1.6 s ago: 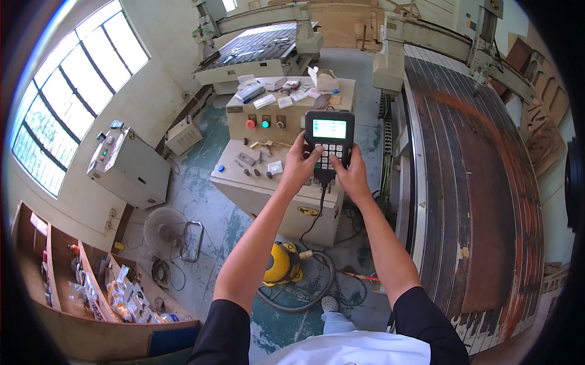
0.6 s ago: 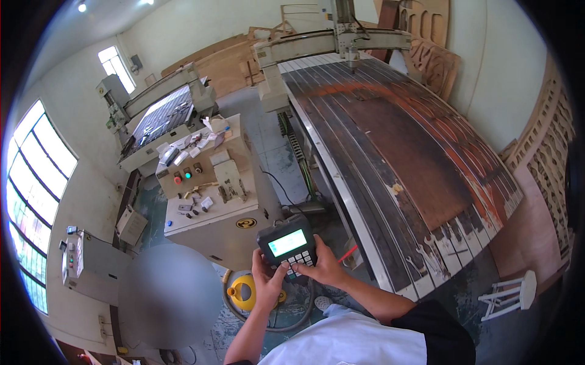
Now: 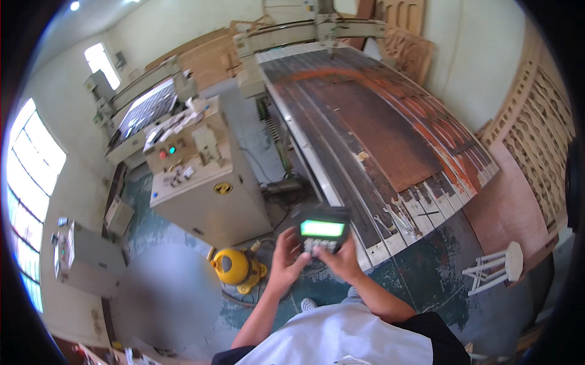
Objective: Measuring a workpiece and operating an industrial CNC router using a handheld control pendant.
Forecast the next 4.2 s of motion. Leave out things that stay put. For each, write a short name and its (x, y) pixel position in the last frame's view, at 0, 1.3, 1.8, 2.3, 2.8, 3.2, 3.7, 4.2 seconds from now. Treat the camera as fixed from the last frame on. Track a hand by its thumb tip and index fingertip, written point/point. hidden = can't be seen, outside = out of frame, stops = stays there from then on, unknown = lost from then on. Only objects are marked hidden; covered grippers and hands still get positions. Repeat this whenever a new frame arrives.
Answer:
black CNC control pendant: (322, 234) (328, 161) (368, 219) (384, 259) (373, 291) (369, 304) (366, 308) (393, 296)
left hand: (309, 251)/(296, 228) (271, 317)/(269, 316) (355, 239)/(348, 222) (384, 273)/(371, 260) (373, 304)/(359, 288) (368, 318)/(355, 299) (364, 322)/(349, 304) unknown
right hand: (317, 246)/(328, 226) (319, 173)/(336, 159) (369, 238)/(374, 207) (390, 275)/(388, 246) (380, 305)/(383, 272) (373, 321)/(378, 290) (374, 324)/(377, 286) (399, 313)/(403, 274)

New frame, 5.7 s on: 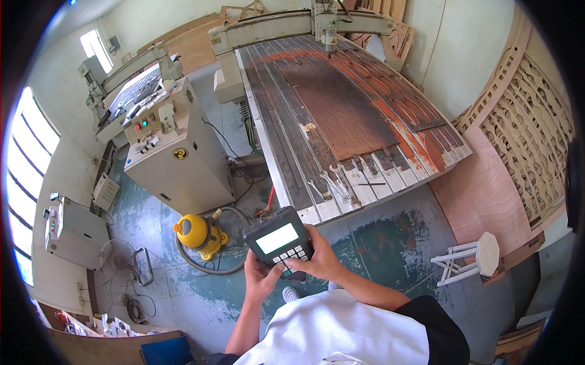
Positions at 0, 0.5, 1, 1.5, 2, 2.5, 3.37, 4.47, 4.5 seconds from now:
black CNC control pendant: (280, 244) (277, 245) (277, 245) (280, 245) (281, 244) (283, 243) (298, 238) stops
left hand: (283, 264)/(268, 240) (282, 264)/(266, 243) (283, 265)/(267, 243) (284, 265)/(268, 243) (285, 264)/(270, 242) (286, 264)/(271, 241) (296, 256)/(287, 236) stops
right hand: (288, 261)/(295, 229) (287, 262)/(294, 230) (288, 263)/(293, 231) (289, 262)/(294, 231) (290, 260)/(296, 230) (291, 260)/(296, 230) (302, 254)/(309, 227) (306, 255)/(312, 226) (306, 255)/(312, 227)

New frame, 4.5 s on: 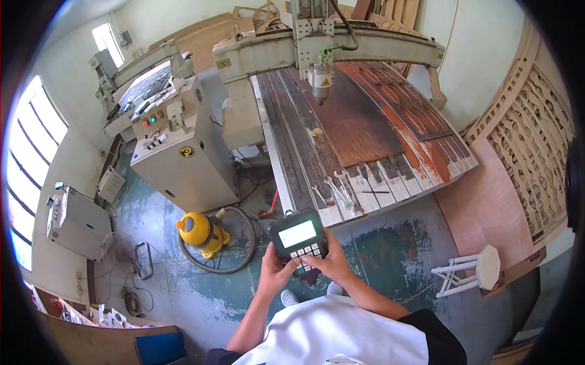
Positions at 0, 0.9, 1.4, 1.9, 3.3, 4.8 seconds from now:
black CNC control pendant: (300, 241) (302, 236) (305, 236) (305, 237) (369, 216) (358, 220)
left hand: (298, 258)/(289, 239) (302, 259)/(292, 235) (304, 256)/(294, 234) (305, 258)/(296, 235) (369, 233)/(359, 218) (359, 237)/(349, 221)
right hand: (304, 257)/(311, 229) (307, 253)/(314, 225) (309, 252)/(317, 226) (308, 254)/(316, 227) (376, 237)/(377, 209) (368, 231)/(368, 211)

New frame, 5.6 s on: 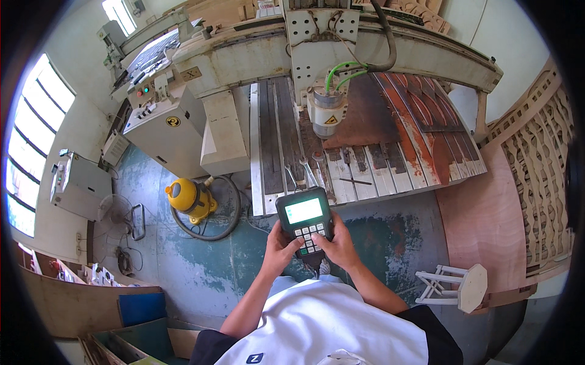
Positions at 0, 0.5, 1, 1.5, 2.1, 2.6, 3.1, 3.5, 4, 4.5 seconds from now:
black CNC control pendant: (306, 221) (306, 223) (305, 224) (305, 225) (306, 225) (307, 226) (308, 226) (309, 225) (292, 223) (279, 219)
left hand: (302, 240)/(295, 219) (303, 242)/(295, 221) (303, 244)/(295, 223) (303, 244)/(295, 224) (304, 245)/(295, 223) (305, 245)/(297, 224) (305, 244)/(297, 223) (306, 249)/(296, 221) (289, 252)/(280, 219) (275, 244)/(266, 215)

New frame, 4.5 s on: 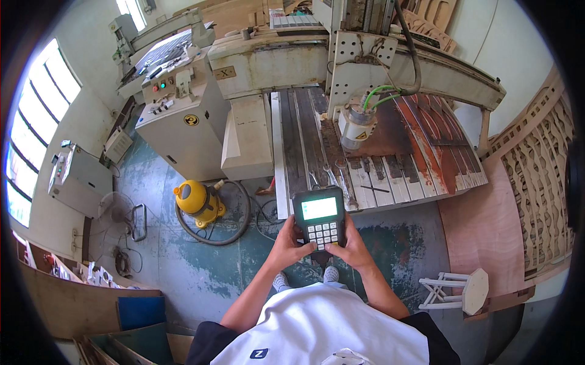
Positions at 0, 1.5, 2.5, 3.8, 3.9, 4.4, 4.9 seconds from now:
left hand: (315, 244)/(306, 216) (310, 233)/(307, 214) (314, 247)/(307, 214) stops

